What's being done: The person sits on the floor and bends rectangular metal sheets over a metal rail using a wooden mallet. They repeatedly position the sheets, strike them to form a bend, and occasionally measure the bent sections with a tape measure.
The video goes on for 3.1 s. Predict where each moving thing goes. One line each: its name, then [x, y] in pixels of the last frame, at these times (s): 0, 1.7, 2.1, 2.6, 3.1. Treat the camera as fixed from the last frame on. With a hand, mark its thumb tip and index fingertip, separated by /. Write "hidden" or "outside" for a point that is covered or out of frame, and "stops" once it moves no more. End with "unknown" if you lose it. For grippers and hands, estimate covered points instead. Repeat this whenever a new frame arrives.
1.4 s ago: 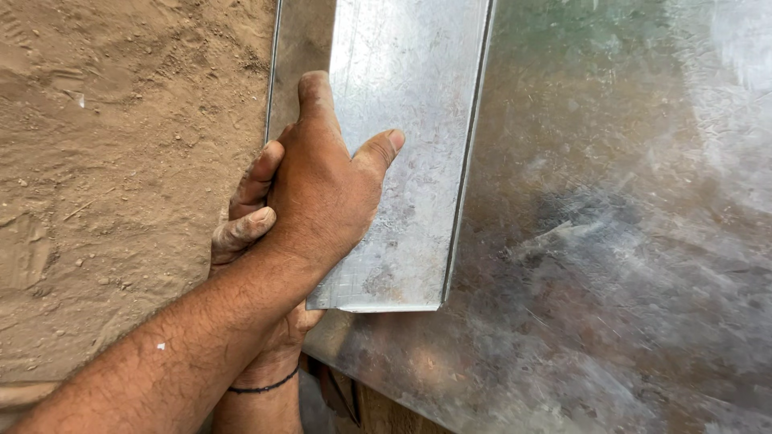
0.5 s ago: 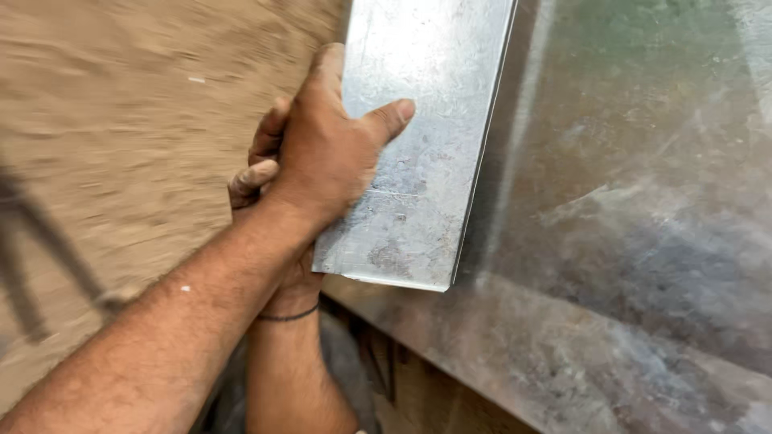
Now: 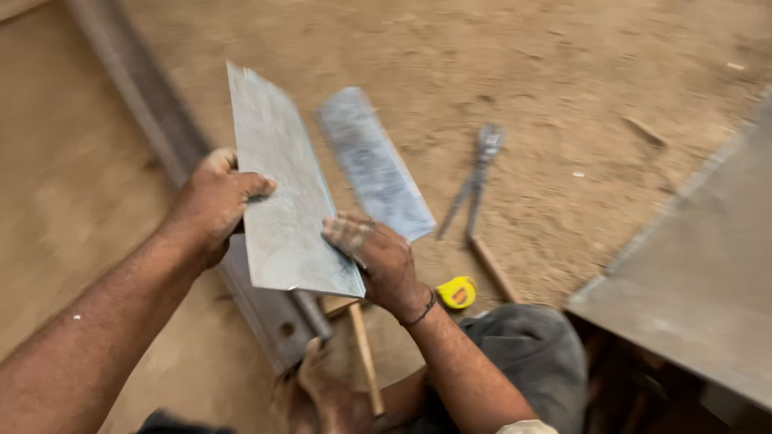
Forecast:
rectangular galvanized metal sheet: [289, 193] [105, 359] [105, 353] [103, 353] [107, 361]
wooden mallet: [357, 323] [317, 282] [365, 235] [379, 220] [300, 292]
left hand: [272, 170]/[269, 166] [183, 286]/[151, 310] [183, 286]/[152, 306] [181, 285]/[149, 312] [185, 290]/[156, 319]
right hand: [335, 251]/[343, 220] [311, 349]/[316, 343] [302, 325]/[302, 335] [322, 286]/[315, 309] [316, 320]/[322, 347]

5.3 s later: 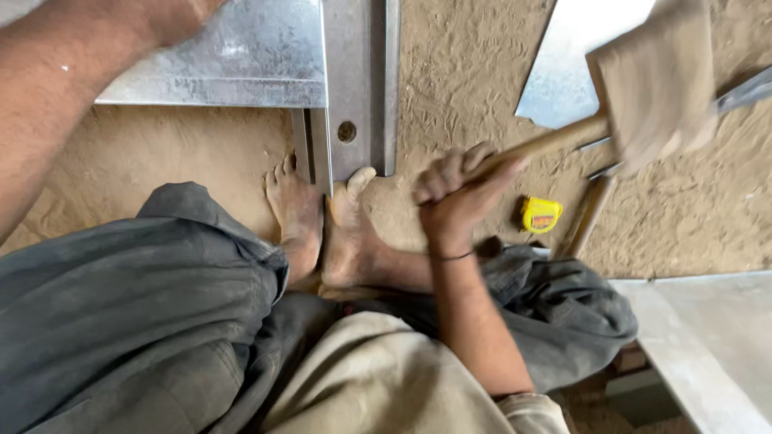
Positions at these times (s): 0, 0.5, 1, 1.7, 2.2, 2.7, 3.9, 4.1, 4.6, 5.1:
rectangular galvanized metal sheet: hidden [101, 31] [121, 23] outside [196, 72] [124, 76] [93, 66] [89, 71] [115, 83] [124, 87]
wooden mallet: [603, 121] [453, 98] [398, 112] [455, 109] [455, 109] [455, 109] [606, 105] [420, 74] [572, 121] [470, 94]
right hand: [472, 146]/[439, 168] [440, 165]/[413, 192] [403, 177]/[396, 210] [378, 87]/[423, 54] [326, 23]/[350, 75] [418, 154]/[440, 162] [483, 180]/[453, 190] [414, 157]/[401, 176] [449, 160]/[421, 176] [420, 163]/[400, 185]

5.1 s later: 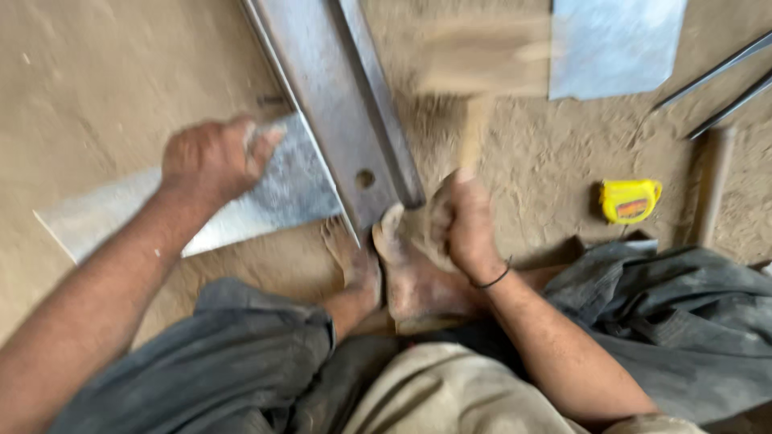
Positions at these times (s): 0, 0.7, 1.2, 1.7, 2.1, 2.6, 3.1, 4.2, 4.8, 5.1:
rectangular galvanized metal sheet: [193, 203] [198, 201] [196, 190] [142, 162] [277, 135] [276, 135] [273, 138] [340, 167] [340, 134] [400, 57]
wooden mallet: [482, 94] [567, 99] [407, 115] [512, 129] [491, 141] [495, 136] [500, 134] [506, 129] stops
left hand: [279, 133]/[248, 126] [280, 132]/[249, 130] [288, 111]/[263, 111] [251, 124]/[205, 135] [396, 169]/[368, 159] [400, 179]/[378, 139] [373, 168]/[360, 138] [397, 181]/[391, 176] [427, 132]/[404, 106] [359, 134]/[332, 32]
right hand: [448, 184]/[436, 211] [454, 180]/[437, 203] [428, 194]/[434, 220] [473, 192]/[481, 217] [429, 194]/[442, 212] [431, 197]/[443, 213] [434, 198]/[444, 210] [356, 189]/[393, 179] [405, 177]/[425, 182] [502, 177]/[499, 157]

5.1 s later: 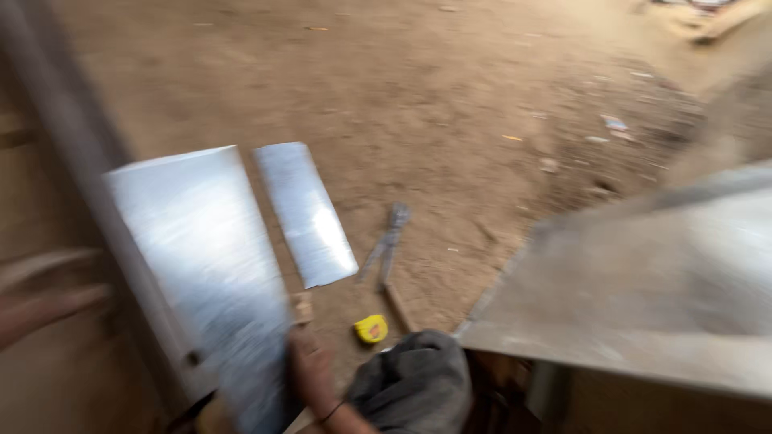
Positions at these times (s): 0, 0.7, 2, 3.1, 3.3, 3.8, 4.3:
rectangular galvanized metal sheet: [211, 283] [235, 269] [190, 284] [98, 272] [43, 270] [77, 267] [77, 265]
left hand: [206, 275]/[184, 254] [201, 296]/[159, 313] [185, 332]/[153, 338] [144, 305]/[133, 313] [68, 292]/[58, 308] [105, 299]/[26, 304] [141, 346]/[68, 288]
right hand: [288, 340]/[282, 326] [299, 315]/[297, 338] [280, 334]/[284, 347] [141, 328]/[152, 340] [143, 327]/[135, 317] [169, 312]/[183, 334] [164, 316]/[180, 335]

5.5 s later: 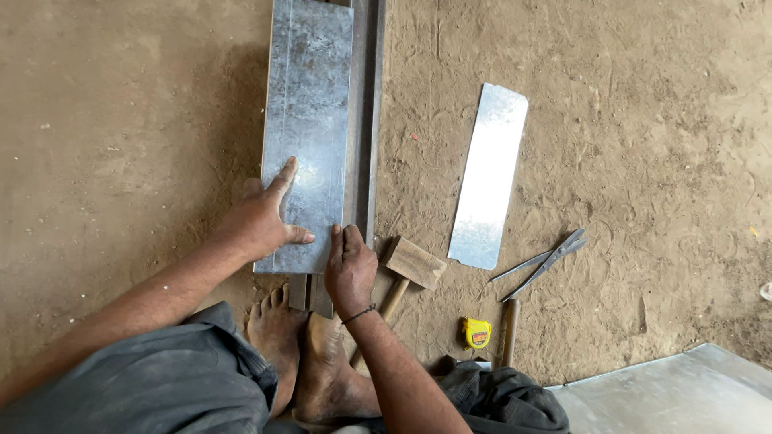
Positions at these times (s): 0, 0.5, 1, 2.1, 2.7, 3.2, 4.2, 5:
rectangular galvanized metal sheet: [305, 139] [306, 139] [306, 142] [303, 143] [305, 144] [304, 149] [303, 156] [307, 155]
wooden mallet: [405, 278] [405, 278] [405, 278] [405, 278] [410, 273] [499, 295] [708, 413] [465, 242]
right hand: [338, 225]/[341, 248] [335, 229]/[340, 250] [336, 229]/[339, 252] [333, 231]/[338, 250] [385, 301]/[399, 298] [415, 273]/[406, 289] [563, 413]/[509, 395] [442, 312]/[430, 341]

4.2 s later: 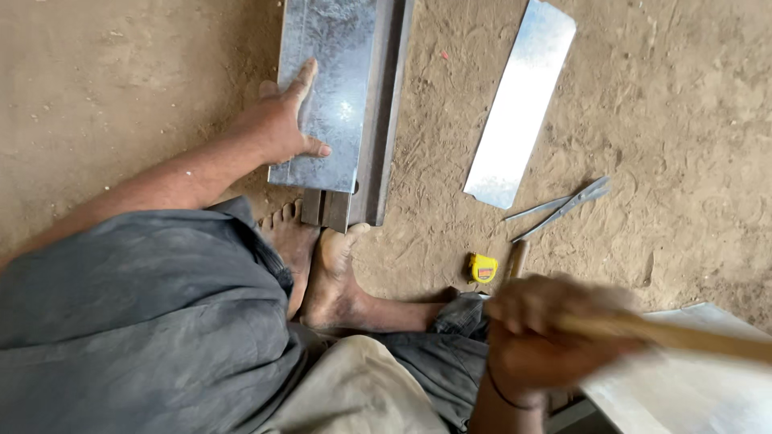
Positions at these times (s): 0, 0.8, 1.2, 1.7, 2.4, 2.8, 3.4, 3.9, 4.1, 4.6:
rectangular galvanized metal sheet: [326, 58] [331, 57] [329, 54] [328, 60] [331, 48] [329, 53] [330, 58] [329, 63] [332, 57] [344, 70]
wooden mallet: [724, 345] [492, 167] [428, 154] [617, 98] [453, 61] [474, 138] [403, 197] [511, 209] [400, 222] [407, 113]
left hand: [327, 158]/[303, 56] [332, 160]/[314, 58] [328, 161]/[310, 60] [329, 160]/[311, 60] [330, 160]/[312, 60] [331, 161]/[310, 63] [330, 159]/[307, 64] [332, 155]/[310, 60] [335, 158]/[313, 58] [330, 115]/[275, 33]
right hand: [573, 336]/[520, 317] [460, 237]/[444, 264] [432, 217]/[418, 243] [495, 197]/[466, 215] [462, 152]/[446, 177] [457, 207]/[437, 236] [422, 249]/[409, 271] [443, 269]/[421, 286] [391, 265]/[390, 289] [356, 185]/[363, 189]

